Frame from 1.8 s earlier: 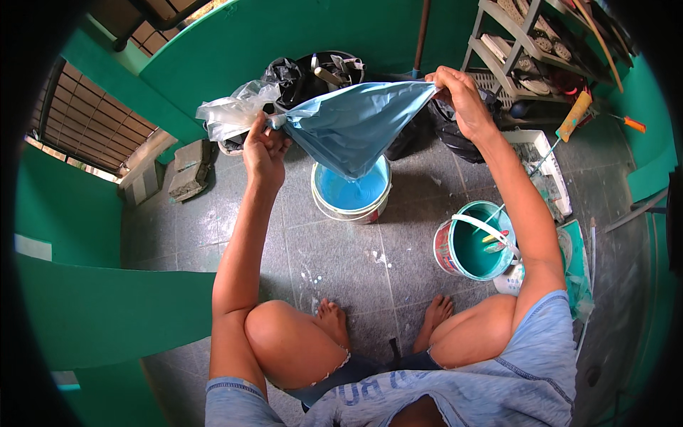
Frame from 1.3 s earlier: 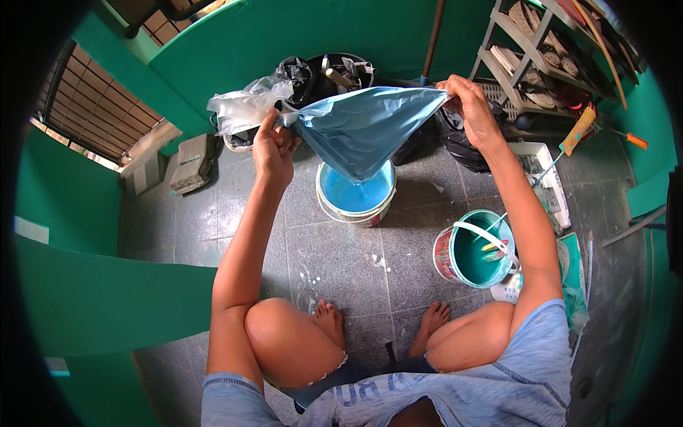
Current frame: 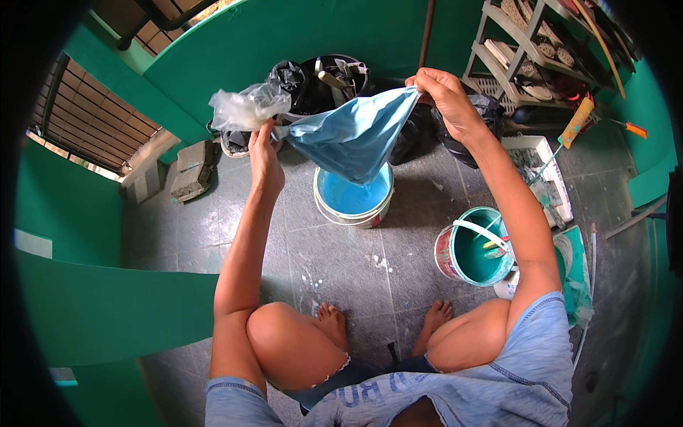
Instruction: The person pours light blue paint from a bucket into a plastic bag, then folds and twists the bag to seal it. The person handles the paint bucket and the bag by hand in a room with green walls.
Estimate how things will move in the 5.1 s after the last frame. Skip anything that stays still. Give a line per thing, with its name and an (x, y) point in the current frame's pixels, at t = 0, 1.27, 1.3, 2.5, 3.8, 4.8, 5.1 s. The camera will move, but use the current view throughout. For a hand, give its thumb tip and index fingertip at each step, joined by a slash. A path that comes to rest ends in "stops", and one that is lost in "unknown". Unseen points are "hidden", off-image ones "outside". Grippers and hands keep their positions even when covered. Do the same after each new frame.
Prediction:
clear plastic bag of light blue paint: (336, 132) (336, 137) (337, 137) (313, 154) (334, 153) (330, 153) (324, 155)
left hand: (265, 119)/(274, 119) (302, 135)/(298, 123) (304, 135)/(299, 122) (285, 129)/(289, 123) (299, 134)/(306, 131) (304, 135)/(307, 135) (309, 129)/(319, 138)
right hand: (414, 79)/(417, 94) (415, 86)/(417, 98) (416, 86)/(417, 98) (341, 228)/(340, 223) (399, 122)/(401, 124) (373, 127)/(378, 127) (325, 206)/(326, 202)

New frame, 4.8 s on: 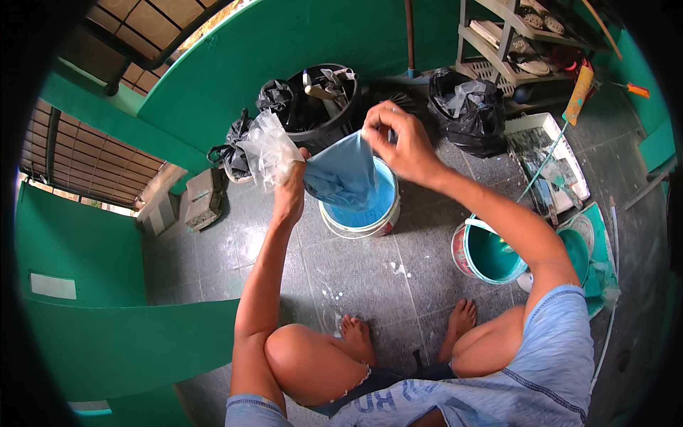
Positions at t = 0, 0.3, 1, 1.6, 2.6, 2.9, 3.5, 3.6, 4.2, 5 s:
clear plastic bag of light blue paint: (326, 171) (319, 174) (301, 182) (304, 178) (328, 175) (339, 176) (375, 157) (373, 159) (348, 171) (346, 174)
left hand: (298, 155)/(302, 154) (301, 148)/(313, 156) (272, 146)/(284, 157) (273, 145)/(286, 154) (304, 150)/(308, 149) (318, 142)/(312, 139) (359, 118)/(363, 120) (356, 121)/(360, 123) (350, 149)/(336, 133) (342, 150)/(339, 150)
right hand: (363, 138)/(369, 137) (326, 226)/(327, 222) (369, 245)/(356, 193) (355, 245)/(354, 188) (366, 189)/(376, 179) (377, 189)/(379, 184) (407, 164)/(410, 163) (405, 161)/(412, 159) (379, 142)/(385, 133) (357, 151)/(361, 145)

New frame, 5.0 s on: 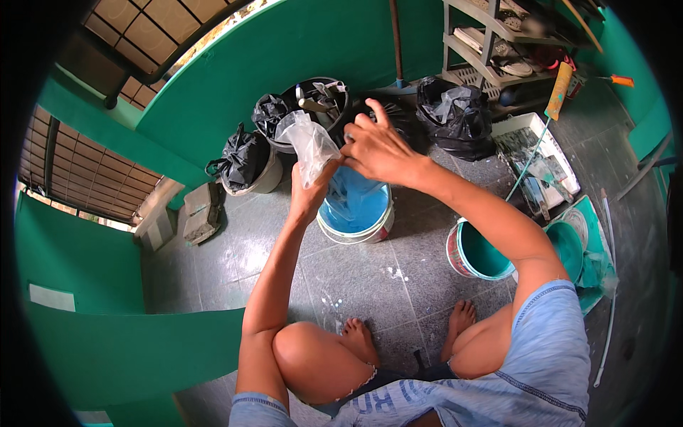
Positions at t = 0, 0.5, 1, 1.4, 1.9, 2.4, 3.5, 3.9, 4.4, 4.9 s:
clear plastic bag of light blue paint: (340, 181) (329, 176) (320, 170) (330, 177) (319, 171) (321, 177) (325, 175) (331, 179) (329, 175) (327, 187)
left hand: (335, 159)/(333, 160) (315, 150)/(307, 149) (304, 151)/(301, 147) (315, 152)/(311, 149) (298, 150)/(294, 143) (295, 151)/(296, 143) (307, 157)/(308, 150) (319, 155)/(315, 150) (316, 155)/(313, 147) (305, 161)/(301, 147)
right hand: (349, 160)/(353, 153) (364, 155)/(367, 153) (357, 159)/(355, 146) (340, 161)/(343, 156) (361, 165)/(364, 157) (337, 159)/(340, 153) (344, 163)/(348, 154) (335, 161)/(340, 147) (337, 158)/(339, 146) (333, 162)/(340, 154)

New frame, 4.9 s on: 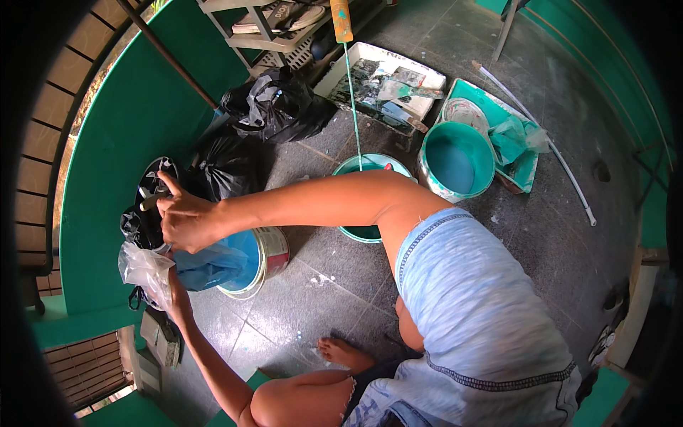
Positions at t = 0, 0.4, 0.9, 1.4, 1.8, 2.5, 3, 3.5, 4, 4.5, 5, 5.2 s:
clear plastic bag of light blue paint: (196, 268) (189, 264) (193, 263) (184, 263) (185, 268) (180, 264) (178, 268) (174, 273) (170, 273) (172, 269) (164, 271) (172, 267)
left hand: (168, 261)/(158, 251) (167, 260)/(162, 254) (171, 254)/(167, 253) (165, 258)/(163, 255) (161, 256)/(159, 254) (161, 258)/(160, 256) (152, 256)/(154, 255) (141, 262)/(140, 260) (135, 266)/(134, 263) (136, 264)/(135, 262) (137, 267)/(136, 264) (143, 259)/(143, 259)
right hand: (182, 248)/(183, 236) (183, 244)/(182, 233) (191, 251)/(184, 239) (192, 257)/(186, 241) (188, 257)/(175, 244) (201, 259)/(194, 243) (194, 259)/(175, 243) (212, 259)/(200, 249) (223, 256)/(220, 249) (225, 258)/(221, 243) (262, 275)/(239, 243) (279, 271)/(252, 243)

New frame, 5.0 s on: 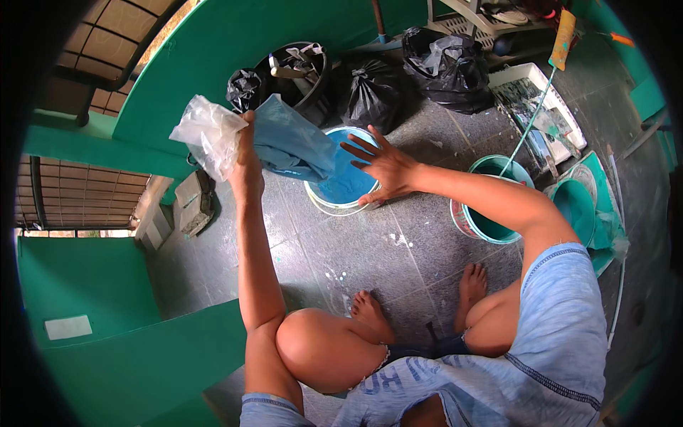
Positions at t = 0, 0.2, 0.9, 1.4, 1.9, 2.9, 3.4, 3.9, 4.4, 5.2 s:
clear plastic bag of light blue paint: (277, 139) (288, 140) (292, 138) (298, 139) (300, 142) (281, 135) (307, 149) (312, 149) (314, 148) (319, 146)
left hand: (251, 116)/(247, 115) (262, 114)/(256, 115) (270, 112)/(265, 118) (278, 116)/(276, 116) (280, 114)/(278, 113) (250, 108)/(250, 108) (292, 115)/(291, 117) (299, 120)/(297, 120) (307, 121)/(303, 120) (311, 122)/(307, 119)
right hand: (365, 203)/(357, 161) (384, 210)/(373, 168) (387, 204)/(367, 141) (325, 135)/(329, 106) (326, 137)/(330, 116) (346, 158)/(345, 143) (315, 133)/(319, 115) (315, 134)/(316, 111) (323, 130)/(328, 103) (327, 121)/(329, 99)

